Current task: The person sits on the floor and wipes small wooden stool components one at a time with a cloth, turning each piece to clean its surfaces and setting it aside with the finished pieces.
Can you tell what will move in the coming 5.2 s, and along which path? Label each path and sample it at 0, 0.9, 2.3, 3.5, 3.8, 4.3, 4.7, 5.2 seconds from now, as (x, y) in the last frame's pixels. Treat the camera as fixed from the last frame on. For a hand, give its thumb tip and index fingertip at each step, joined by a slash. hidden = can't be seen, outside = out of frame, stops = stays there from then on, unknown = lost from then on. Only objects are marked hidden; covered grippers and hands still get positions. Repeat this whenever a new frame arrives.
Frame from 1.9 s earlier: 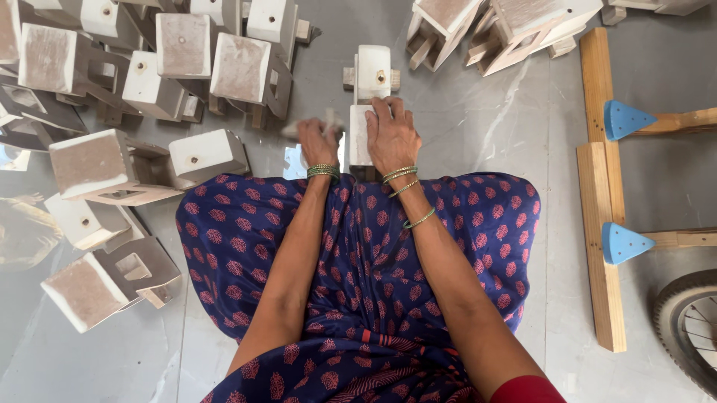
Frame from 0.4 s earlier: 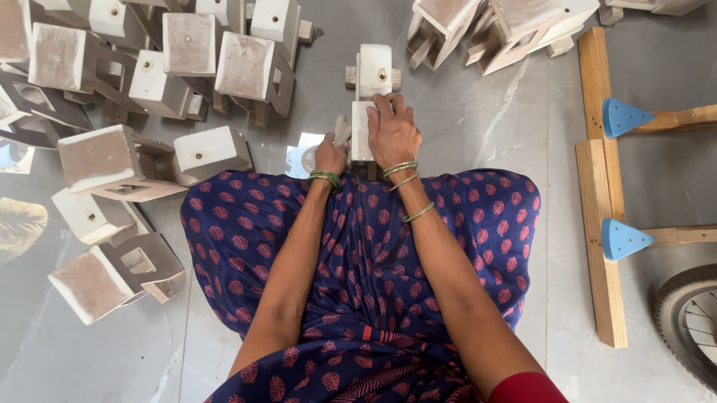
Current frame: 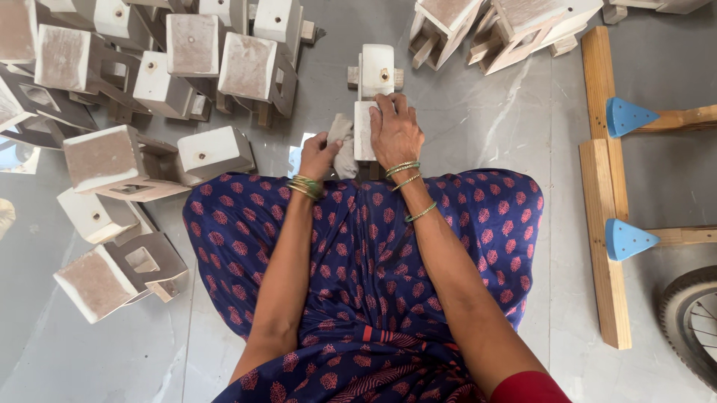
white wooden stool component: (374, 105) (375, 105) (387, 106) (384, 108) (382, 107) (384, 111) stops
grey wiping cloth: (342, 143) (346, 128) (367, 128) (380, 139) (382, 107) (376, 106) (371, 104) (365, 102)
left hand: (342, 143)/(342, 142) (348, 118)/(347, 110) (345, 127)/(356, 123) (370, 155)/(337, 107) (377, 160)/(324, 116) (377, 156)/(331, 118) (376, 155)/(330, 119) (366, 162)/(329, 117)
right hand: (373, 111)/(377, 99) (372, 109)/(376, 97) (377, 139)/(397, 107) (366, 159)/(361, 131) (378, 113)/(378, 87) (354, 114)/(349, 82) (354, 115)/(350, 81) (351, 126)/(351, 96)

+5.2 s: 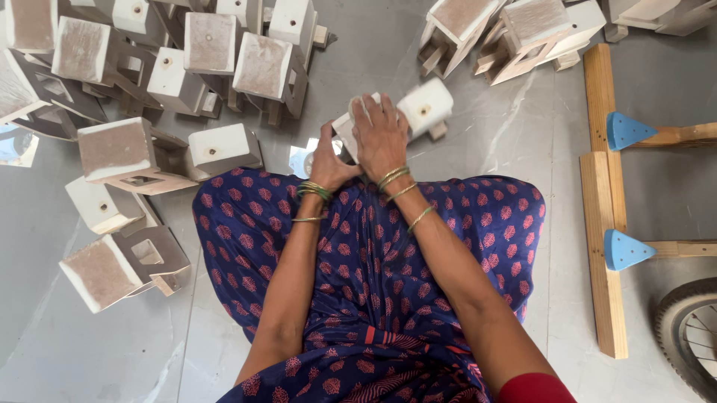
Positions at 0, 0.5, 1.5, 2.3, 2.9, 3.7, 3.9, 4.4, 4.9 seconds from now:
white wooden stool component: (392, 121) (393, 137) (392, 138) (380, 142) (383, 145) (385, 128) (384, 130) (384, 131) (382, 125)
grey wiping cloth: (372, 107) (438, 109) (403, 131) (423, 120) (442, 137) (454, 145) (454, 139) (448, 125) (451, 125)
left hand: (370, 166)/(335, 120) (384, 174)/(340, 111) (380, 167)/(354, 117) (380, 122)/(356, 102) (379, 123)/(358, 113) (378, 104)/(355, 95) (378, 106)/(356, 95) (377, 108)/(354, 99) (375, 103)/(350, 98)
right hand: (357, 129)/(358, 101) (429, 120)/(429, 98) (403, 153)/(391, 132) (413, 103)/(422, 100) (417, 121)/(421, 118) (457, 121)/(452, 121) (457, 114)/(453, 115) (454, 106)/(450, 105) (461, 108)/(460, 103)

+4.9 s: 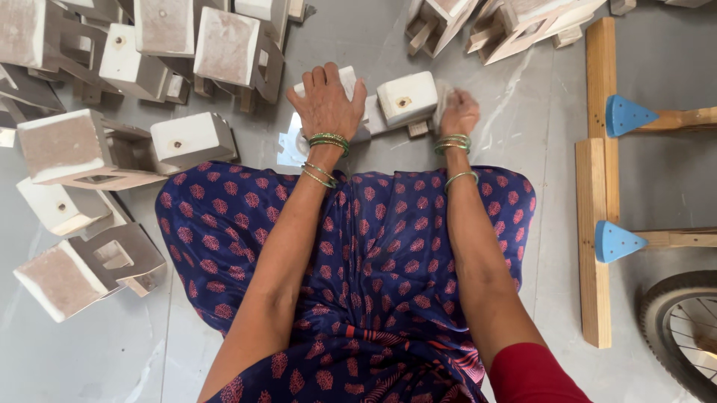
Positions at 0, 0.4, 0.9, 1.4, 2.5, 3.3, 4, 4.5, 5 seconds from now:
grey wiping cloth: (443, 105) (402, 135) (377, 143) (420, 123) (383, 125) (427, 112) (420, 96) (388, 107) (389, 119)
left hand: (360, 83)/(333, 77) (358, 82)/(333, 75) (356, 82)/(330, 75) (357, 81)/(330, 75) (360, 84)/(334, 80) (360, 84)/(332, 80) (370, 97)/(345, 87) stops
right hand: (453, 87)/(452, 81) (401, 121)/(412, 121) (377, 131)/(384, 124) (415, 125)/(421, 118) (380, 126)/(397, 109) (428, 99)/(447, 86) (407, 109)/(415, 81) (389, 113)/(391, 85) (402, 108)/(400, 86)

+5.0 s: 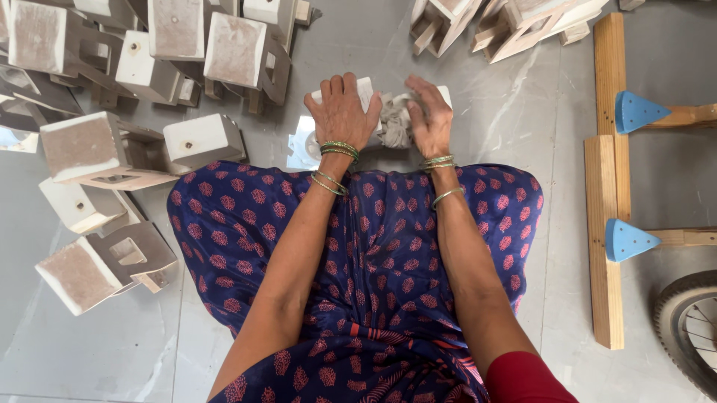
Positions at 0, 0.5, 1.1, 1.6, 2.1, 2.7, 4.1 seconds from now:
grey wiping cloth: (395, 120) (390, 131) (392, 134) (391, 144) (389, 127) (392, 145) (393, 134)
right hand: (408, 108)/(406, 86) (386, 125)/(384, 114) (385, 122)/(388, 115) (386, 122)/(388, 119) (387, 129)/(387, 120) (384, 129)/(385, 117) (389, 137)/(390, 122)

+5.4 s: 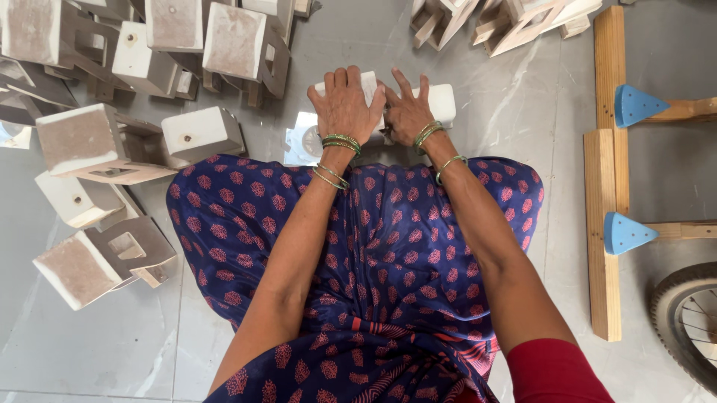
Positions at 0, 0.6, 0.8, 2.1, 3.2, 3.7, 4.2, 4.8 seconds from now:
grey wiping cloth: (391, 129) hidden hidden (392, 114) (449, 90) (426, 93) (400, 114) (412, 126)
right hand: (391, 128)/(390, 118) (387, 126)/(388, 113) (386, 123)/(389, 108) (385, 135)/(390, 125) (437, 112)/(450, 81) (429, 123)/(425, 91) (413, 122)/(410, 104) (426, 116)/(415, 101)

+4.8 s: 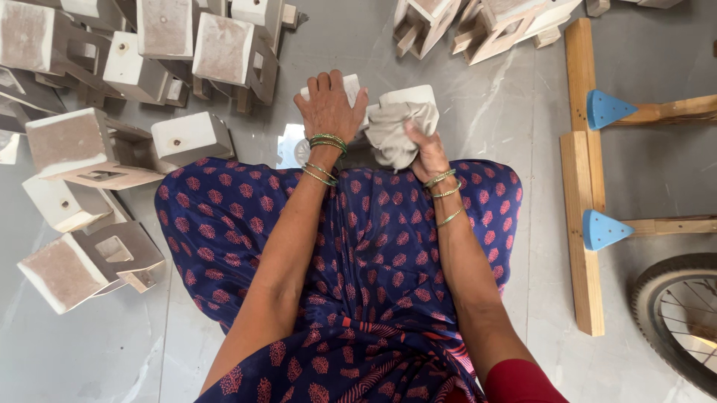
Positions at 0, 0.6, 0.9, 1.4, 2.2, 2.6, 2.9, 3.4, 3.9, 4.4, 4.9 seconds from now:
white wooden stool component: (369, 113) (369, 114) (369, 114) (369, 114) (369, 114) (369, 114) (369, 114) (369, 114) (369, 114) (375, 110) (395, 120)
grey wiping cloth: (398, 132) (402, 138) (403, 136) (372, 141) (398, 133) (383, 135) (378, 133) (384, 150) (387, 170) (347, 95) (412, 91)
left hand: (363, 93)/(338, 85) (395, 147)/(382, 130) (383, 131)/(378, 129) (352, 112)/(360, 115) (394, 142)/(375, 115) (376, 132)/(361, 126) (379, 140)/(368, 131) (379, 149)/(371, 146) (355, 134)/(347, 126) (319, 89)/(333, 99) (347, 110)/(356, 115)
right hand: (411, 122)/(401, 109) (437, 126)/(400, 116) (415, 136)/(404, 122) (453, 124)/(437, 109) (416, 136)/(404, 125) (434, 133)/(412, 121) (406, 144)/(376, 133) (402, 143)/(393, 132) (374, 169)/(369, 145) (330, 106)/(345, 66) (365, 106)/(373, 70)

